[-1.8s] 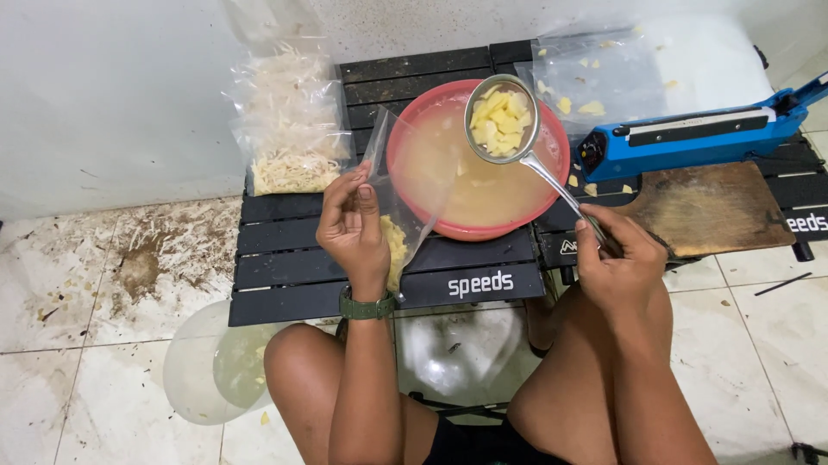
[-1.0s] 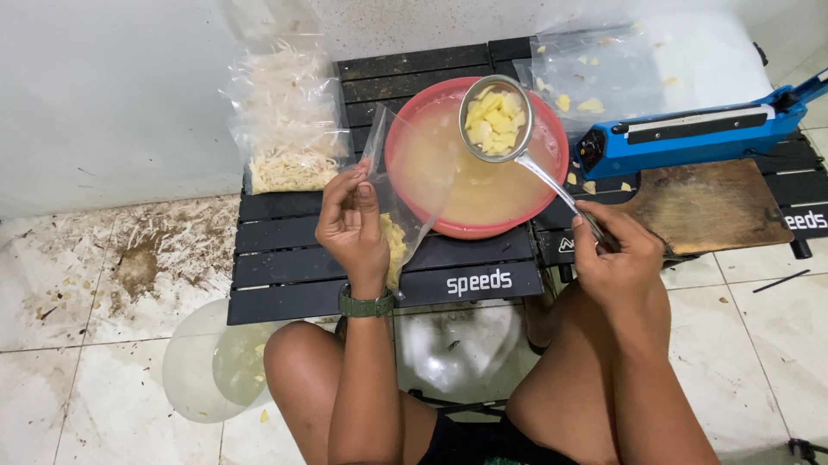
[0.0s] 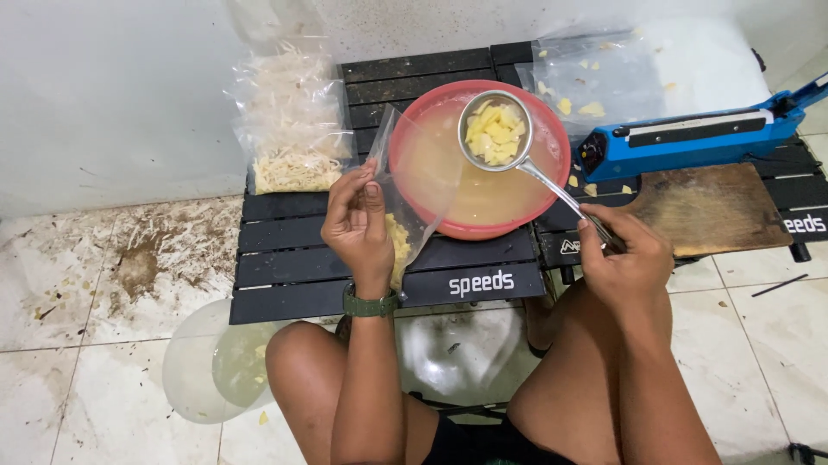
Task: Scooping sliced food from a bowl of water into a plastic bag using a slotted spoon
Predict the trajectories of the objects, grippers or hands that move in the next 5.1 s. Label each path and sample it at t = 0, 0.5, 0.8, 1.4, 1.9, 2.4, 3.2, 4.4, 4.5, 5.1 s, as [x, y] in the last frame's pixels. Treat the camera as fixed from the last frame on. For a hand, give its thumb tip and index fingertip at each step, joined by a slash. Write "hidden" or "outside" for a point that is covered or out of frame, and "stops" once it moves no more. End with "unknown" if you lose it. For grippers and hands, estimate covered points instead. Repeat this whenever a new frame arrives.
metal strainer ladle: [523, 161] [525, 159] [530, 157] [524, 160] [522, 163] [508, 145] [449, 171] [431, 197] stops
clear plastic bag with yellow slices: [410, 205] [412, 204] [413, 204] [412, 205] [410, 208] [409, 208] [403, 221] [393, 225] stops
right hand: [585, 220]/[581, 210] [584, 218]/[581, 206] [591, 218]/[589, 206] [586, 218]/[584, 206] [585, 223]/[582, 207] [606, 191]/[603, 182] [567, 162]/[553, 154] [549, 162]/[524, 171] [553, 165]/[519, 173] [537, 173]/[519, 174]

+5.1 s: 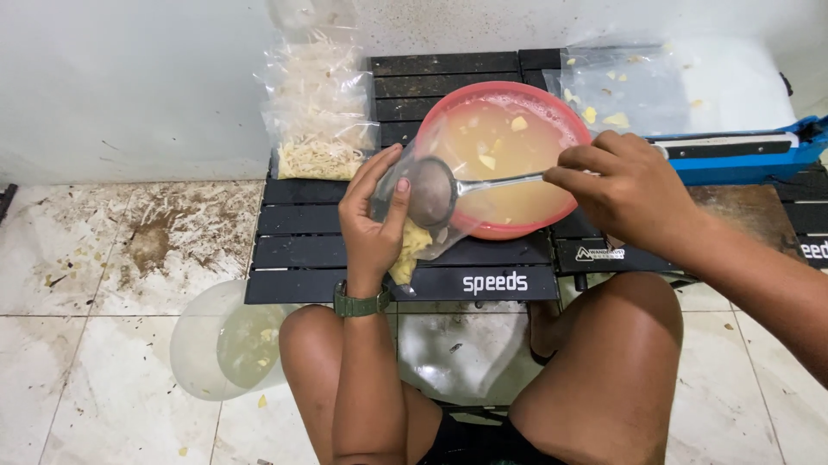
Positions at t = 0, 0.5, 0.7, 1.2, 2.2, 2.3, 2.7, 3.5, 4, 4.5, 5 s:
metal strainer ladle: [462, 186] [465, 197] [456, 190] [466, 186] [505, 163] [502, 166] [537, 164] [585, 120] [538, 147] [520, 172] [533, 159]
clear plastic bag with yellow slices: [419, 212] [415, 220] [413, 222] [417, 228] [443, 216] [442, 217] [435, 215] stops
left hand: [405, 180]/[402, 154] [392, 180]/[392, 157] [394, 180]/[392, 156] [418, 192]/[415, 166] [430, 190]/[419, 156] [429, 187]/[421, 164] [411, 180]/[411, 171] [410, 186]/[410, 171] stops
right hand: [568, 173]/[550, 173] [567, 185]/[549, 182] [568, 175]/[548, 175] [576, 183]/[557, 178] [653, 164]/[623, 165] [656, 164]/[619, 168] [693, 148]/[660, 158] [682, 176]/[665, 169] [596, 169]/[592, 160] [600, 187]/[589, 176] [594, 181]/[580, 172]

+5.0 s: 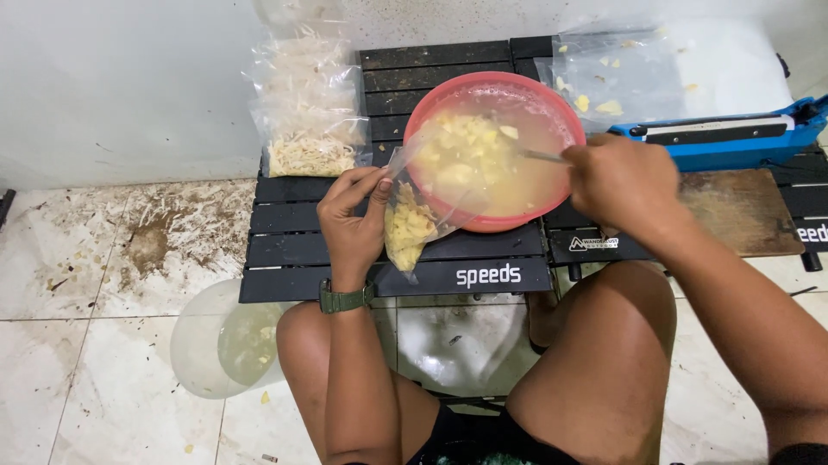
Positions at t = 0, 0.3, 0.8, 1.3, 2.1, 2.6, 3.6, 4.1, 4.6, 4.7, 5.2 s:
metal strainer ladle: [520, 151] [499, 158] [515, 153] [533, 156] [519, 168] [528, 161] [531, 162] [527, 165] [526, 157] [524, 159] [527, 149]
right hand: [580, 171]/[568, 162] [561, 173]/[556, 159] [587, 176]/[581, 158] [611, 175]/[606, 160] [601, 190]/[591, 176] [606, 190]/[600, 172] [612, 193]/[602, 178] [608, 195]/[599, 178] [604, 200]/[600, 182] [596, 211]/[593, 190] [587, 210]/[584, 194]

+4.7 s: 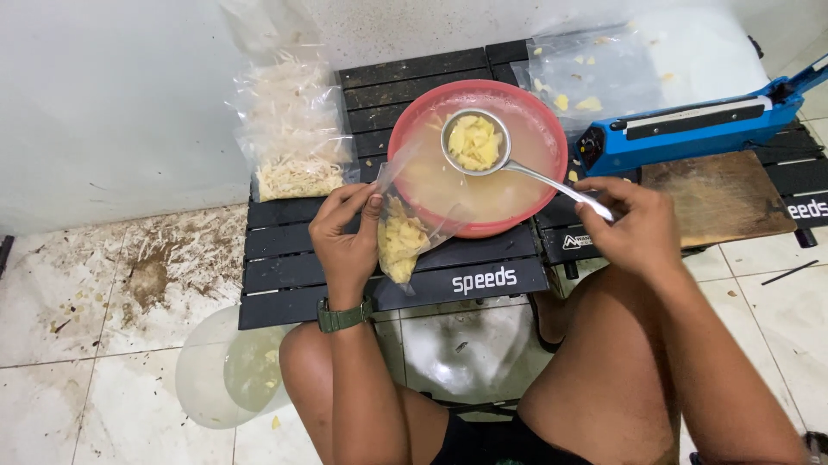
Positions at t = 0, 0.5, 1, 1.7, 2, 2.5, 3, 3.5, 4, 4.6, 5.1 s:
metal strainer ladle: [507, 163] [508, 153] [520, 157] [517, 156] [519, 155] [524, 150] [520, 155] stops

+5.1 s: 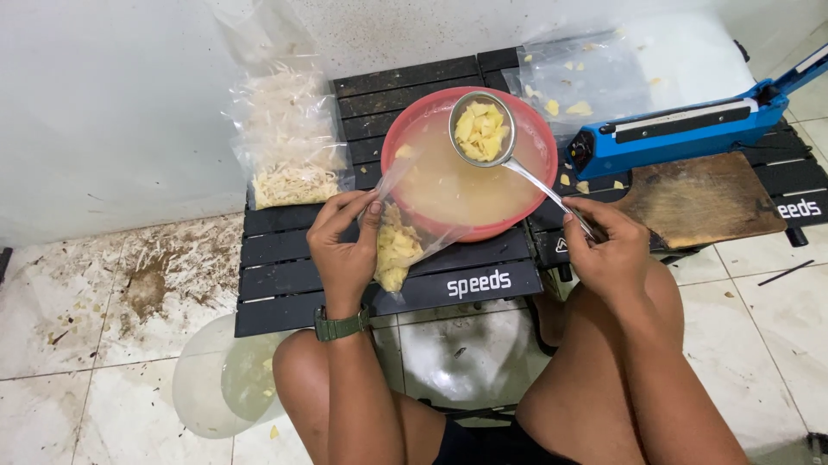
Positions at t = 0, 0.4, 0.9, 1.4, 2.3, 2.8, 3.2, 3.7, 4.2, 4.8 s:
clear plastic bag with yellow slices: [404, 229] [386, 226] [372, 196] [373, 200] [372, 203] [382, 201] [381, 204] [378, 205] [375, 208] [372, 209]
left hand: [369, 199]/[377, 190] [339, 198]/[341, 186] [341, 184]/[338, 174] [337, 190]/[345, 177] [339, 194]/[344, 180] [344, 188]/[353, 176] [344, 189]/[352, 176] [336, 192]/[341, 179] stops

